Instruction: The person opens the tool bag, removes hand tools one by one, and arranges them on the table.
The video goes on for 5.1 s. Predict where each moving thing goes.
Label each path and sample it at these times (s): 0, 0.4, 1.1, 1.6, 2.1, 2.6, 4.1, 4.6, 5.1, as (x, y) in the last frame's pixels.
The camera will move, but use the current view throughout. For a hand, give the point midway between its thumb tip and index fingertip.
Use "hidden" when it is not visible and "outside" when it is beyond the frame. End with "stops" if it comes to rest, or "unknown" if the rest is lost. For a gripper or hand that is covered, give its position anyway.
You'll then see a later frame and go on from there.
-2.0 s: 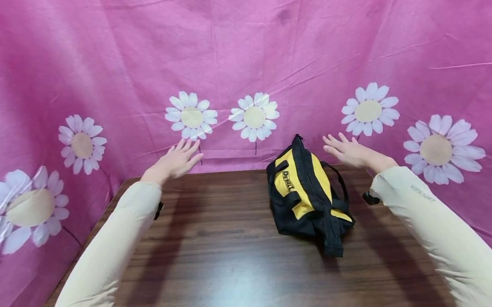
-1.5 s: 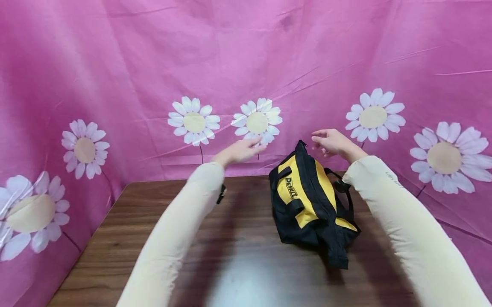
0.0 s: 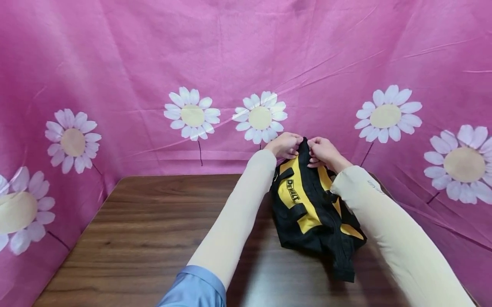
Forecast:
left hand: (311, 140) (313, 139) (312, 142) (311, 139) (308, 136) (312, 168) (322, 190) (322, 192) (319, 185)
right hand: (314, 143) (313, 145) (314, 150) (316, 170) (330, 204) (327, 207) (333, 198) (331, 199) (351, 226)

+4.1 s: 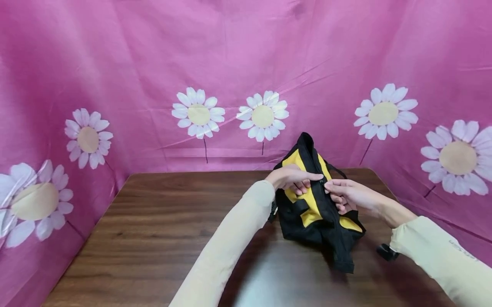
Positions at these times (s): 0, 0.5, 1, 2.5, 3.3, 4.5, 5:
left hand: (321, 184) (322, 185) (319, 179) (305, 167) (315, 189) (307, 201) (297, 211)
right hand: (332, 191) (331, 192) (349, 216) (353, 215) (325, 192) (353, 191) (349, 202)

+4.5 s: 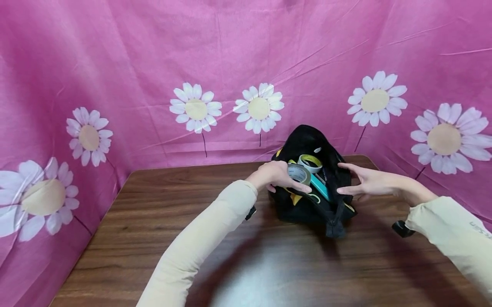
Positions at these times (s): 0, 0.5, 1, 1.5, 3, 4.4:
black and yellow tool bag: (312, 181) (312, 185) (311, 185) (312, 185) (309, 193) (311, 193)
left hand: (304, 187) (294, 198) (303, 200) (294, 194) (290, 203) (335, 176)
right hand: (347, 177) (344, 187) (340, 185) (348, 186) (341, 200) (341, 201)

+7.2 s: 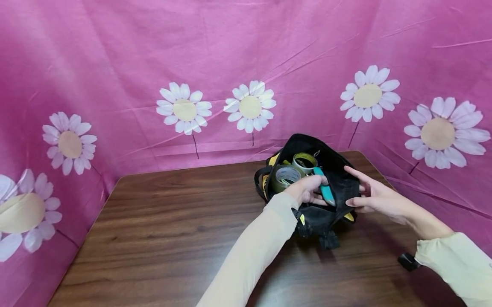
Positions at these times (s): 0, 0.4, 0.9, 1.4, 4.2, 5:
teal utility knife: (324, 186) (325, 171) (304, 141) (236, 145) (107, 211) (112, 212)
left hand: (336, 187) (336, 170) (314, 137) (248, 144) (114, 225) (117, 232)

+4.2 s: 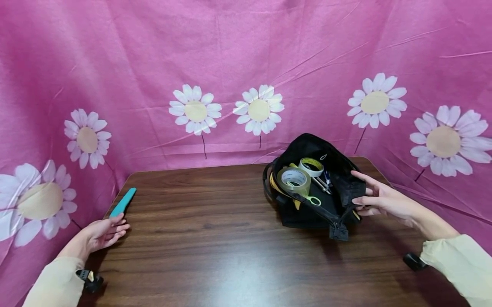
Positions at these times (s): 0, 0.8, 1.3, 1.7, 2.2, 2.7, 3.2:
left hand: (125, 219) (128, 225) (155, 209) (211, 173) (298, 142) (338, 138) (331, 150)

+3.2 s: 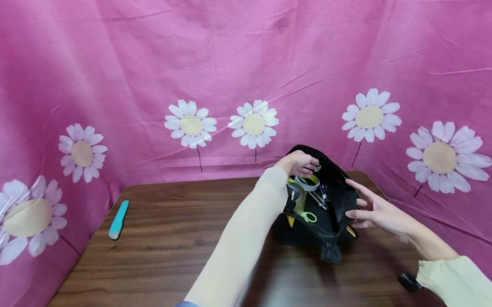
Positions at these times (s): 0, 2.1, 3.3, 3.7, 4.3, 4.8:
white tape roll with yellow core: (307, 182) (309, 184) (309, 155) (265, 142) (181, 172) (152, 205)
left hand: (326, 163) (305, 180) (313, 146) (259, 135) (173, 171) (145, 206)

